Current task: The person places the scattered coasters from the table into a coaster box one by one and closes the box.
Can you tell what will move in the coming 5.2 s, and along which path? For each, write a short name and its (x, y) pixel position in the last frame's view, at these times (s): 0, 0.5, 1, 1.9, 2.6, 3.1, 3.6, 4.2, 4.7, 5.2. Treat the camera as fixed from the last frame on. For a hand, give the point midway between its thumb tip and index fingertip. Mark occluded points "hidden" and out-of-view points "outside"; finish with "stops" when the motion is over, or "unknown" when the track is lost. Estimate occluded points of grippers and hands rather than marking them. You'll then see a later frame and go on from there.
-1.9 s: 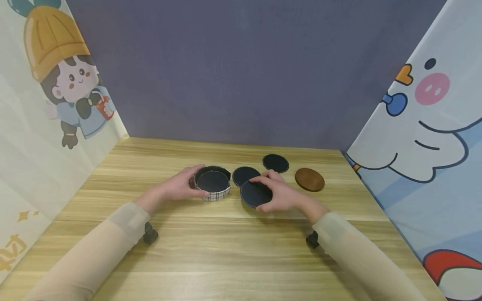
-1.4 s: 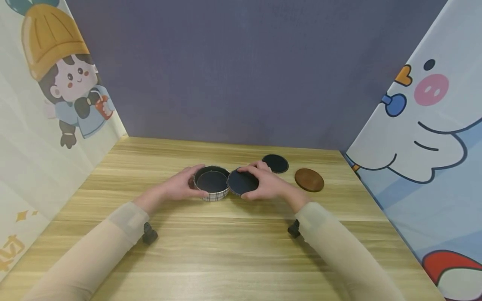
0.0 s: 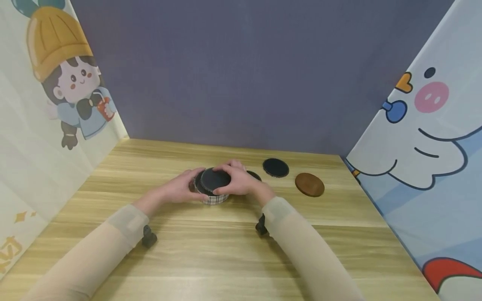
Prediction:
black round coaster: (253, 176) (253, 176) (253, 176) (253, 176) (253, 176) (250, 181) (252, 182) (259, 192) (264, 199) (263, 202)
right hand: (214, 181) (212, 182) (211, 183) (228, 178) (256, 183) (252, 188) (254, 193) (260, 203) (263, 211) (263, 216)

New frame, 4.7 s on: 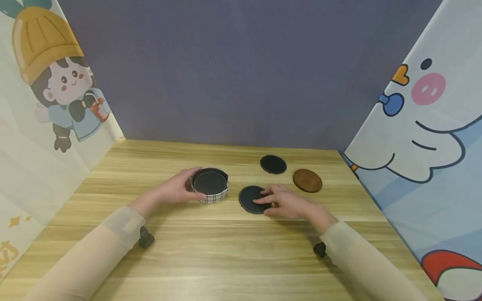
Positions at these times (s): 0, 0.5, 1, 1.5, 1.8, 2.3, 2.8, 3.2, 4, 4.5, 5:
black round coaster: (255, 200) (255, 202) (255, 202) (254, 202) (254, 202) (254, 203) (254, 195) (247, 189) (228, 180) (217, 180) (216, 178)
right hand: (261, 209) (261, 214) (260, 207) (254, 206) (254, 207) (255, 207) (254, 198) (247, 193) (228, 182) (216, 182) (215, 181)

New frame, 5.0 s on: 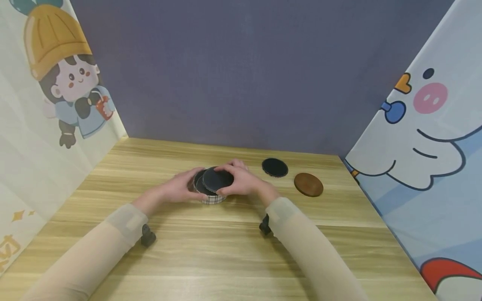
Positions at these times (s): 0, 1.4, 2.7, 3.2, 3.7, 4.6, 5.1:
black round coaster: (275, 167) (275, 167) (273, 166) (273, 167) (272, 172) (266, 187) (265, 192)
right hand: (217, 182) (215, 183) (269, 166) (271, 168) (269, 174) (263, 193) (263, 198)

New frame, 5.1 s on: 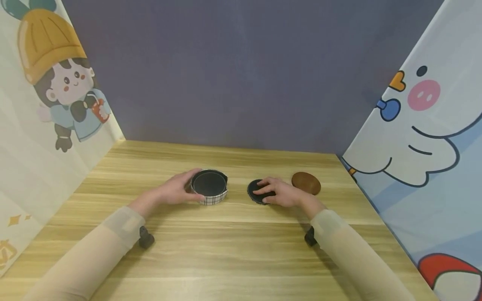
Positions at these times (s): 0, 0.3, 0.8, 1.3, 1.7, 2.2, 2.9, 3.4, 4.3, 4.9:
black round coaster: (262, 191) (262, 192) (261, 197) (257, 207) (253, 211) (251, 210) (252, 210) (253, 210) (254, 193) (237, 183)
right hand: (260, 198) (261, 198) (260, 202) (263, 211) (261, 215) (255, 208) (252, 217) (253, 216) (253, 195) (235, 185)

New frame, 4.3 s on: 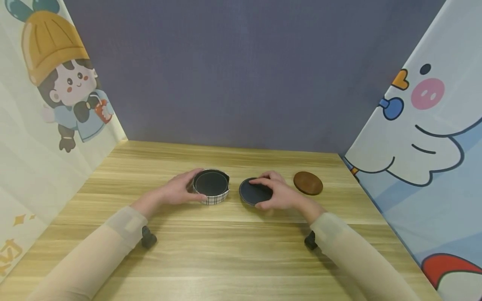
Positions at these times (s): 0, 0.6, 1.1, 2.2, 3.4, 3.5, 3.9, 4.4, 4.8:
black round coaster: (256, 192) (239, 183) (222, 181) (210, 182) stops
right hand: (254, 195) (237, 185) (221, 184) (210, 185) (231, 179) (239, 180) (271, 180) (305, 178) (308, 181)

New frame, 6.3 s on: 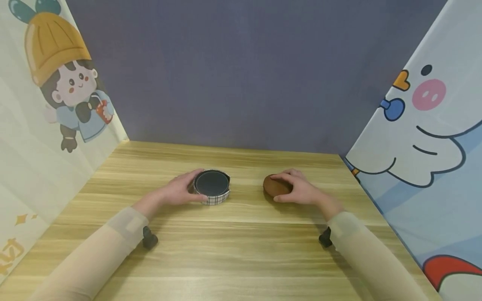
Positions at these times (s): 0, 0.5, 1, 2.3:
brown round lid: (278, 186) (249, 185) (222, 182) (210, 182)
right hand: (275, 188) (247, 188) (218, 185) (208, 185)

